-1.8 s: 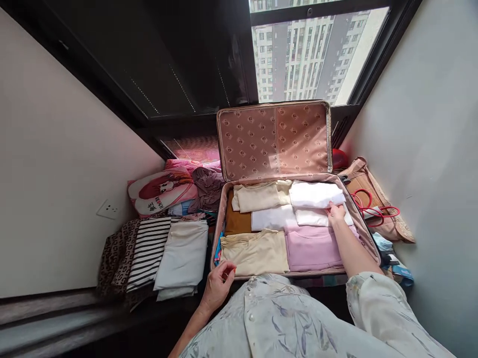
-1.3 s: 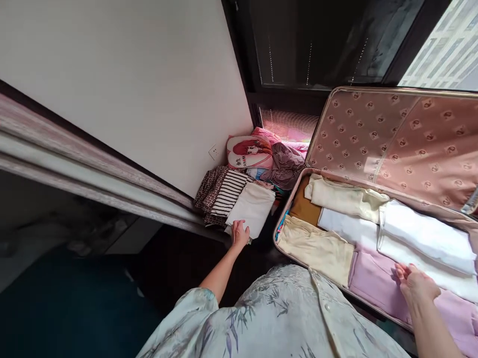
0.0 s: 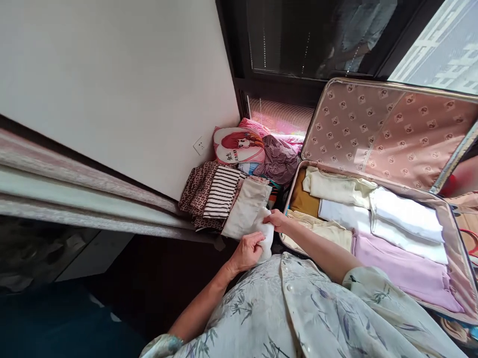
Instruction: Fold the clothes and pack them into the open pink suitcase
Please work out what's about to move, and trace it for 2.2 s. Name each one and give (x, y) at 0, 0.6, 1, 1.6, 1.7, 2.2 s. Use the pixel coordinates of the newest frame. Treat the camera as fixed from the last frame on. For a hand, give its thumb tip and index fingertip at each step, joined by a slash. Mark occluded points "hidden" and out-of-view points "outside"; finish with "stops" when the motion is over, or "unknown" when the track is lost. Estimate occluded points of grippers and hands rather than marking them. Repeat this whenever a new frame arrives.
white folded garment: (263, 237) (321, 224) (320, 229) (314, 226) stops
left hand: (256, 245)/(260, 248) (298, 231)/(301, 236) (292, 239)/(296, 241) (303, 242)/(312, 216) (303, 241)/(311, 221) (242, 222)/(232, 212)
right hand: (259, 217)/(264, 212) (342, 244)/(346, 237) (343, 258)/(343, 248) (312, 233)/(318, 216) (314, 233)/(319, 217) (308, 222)/(309, 209)

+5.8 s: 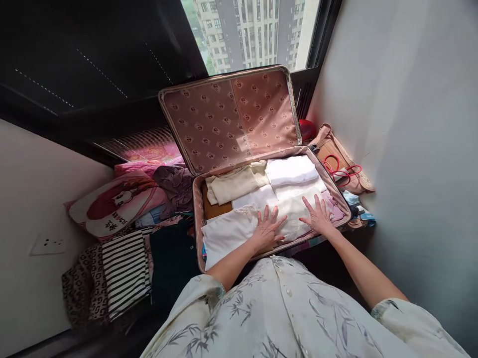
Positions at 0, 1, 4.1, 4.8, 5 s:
off-white folded trousers: (294, 215) (305, 210) stops
black and white striped shirt: (125, 271) hidden (244, 219) stops
right hand: (302, 217)/(305, 199) (269, 213)/(274, 196) (268, 216)/(272, 201) (264, 223)/(262, 207) (266, 226)/(266, 211)

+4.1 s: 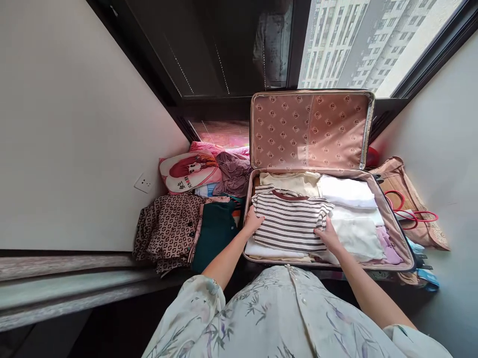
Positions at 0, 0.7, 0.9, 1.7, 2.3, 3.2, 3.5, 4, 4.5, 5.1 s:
left hand: (264, 218)/(259, 206) (279, 243)/(273, 219) (278, 245)/(273, 222) (211, 243)/(204, 237) (216, 242)/(208, 238) (222, 237)/(219, 228) (228, 223)/(225, 210) (231, 222)/(219, 207) (222, 221)/(220, 214) (215, 218)/(215, 218)
right hand: (314, 227)/(319, 215) (306, 233)/(309, 216) (304, 237)/(307, 222) stops

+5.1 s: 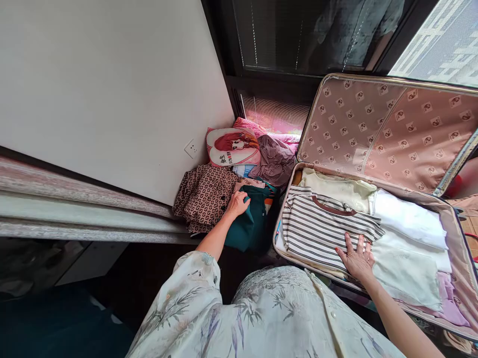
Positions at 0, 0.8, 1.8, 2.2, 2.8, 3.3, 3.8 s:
dark teal blouse: (248, 219) (248, 219) (249, 218) (251, 218) hidden (346, 242) (331, 237)
left hand: (248, 199)/(248, 200) (244, 208)/(244, 208) (247, 205)/(247, 205) (253, 197)/(253, 201) (290, 145)/(285, 157) (312, 213)/(309, 207) unknown
right hand: (338, 246)/(347, 234) (338, 246)/(347, 235) (338, 246)/(347, 235) (338, 246)/(347, 235) (334, 235)/(345, 220) (388, 250)/(386, 250) (351, 216)/(349, 210)

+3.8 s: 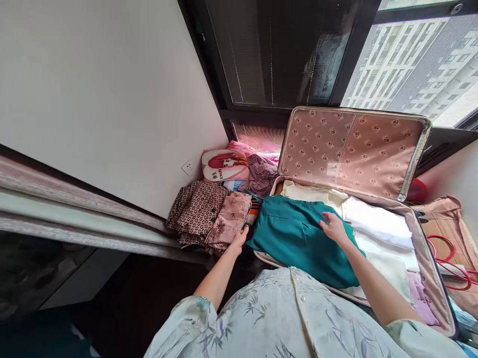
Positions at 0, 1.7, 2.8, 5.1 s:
dark teal blouse: (302, 239) (297, 243) (344, 235) outside
right hand: (323, 221)/(323, 215) (322, 250)/(332, 250) unknown

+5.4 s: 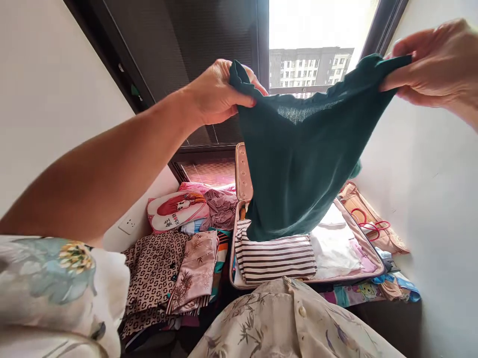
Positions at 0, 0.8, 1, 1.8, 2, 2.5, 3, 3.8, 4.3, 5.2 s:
dark teal blouse: (302, 149) (297, 167) (286, 247) (278, 247) (280, 245) (279, 246) (280, 246) (272, 219) (265, 217) (265, 217)
left hand: (257, 104)/(247, 90) (265, 161)/(238, 155) (264, 263)/(242, 247) (260, 226)/(255, 215) (257, 236)/(251, 228) (259, 272)/(256, 269) (260, 244)/(256, 244) (250, 219)/(246, 220) (243, 205)/(239, 203) (262, 223)/(257, 213)

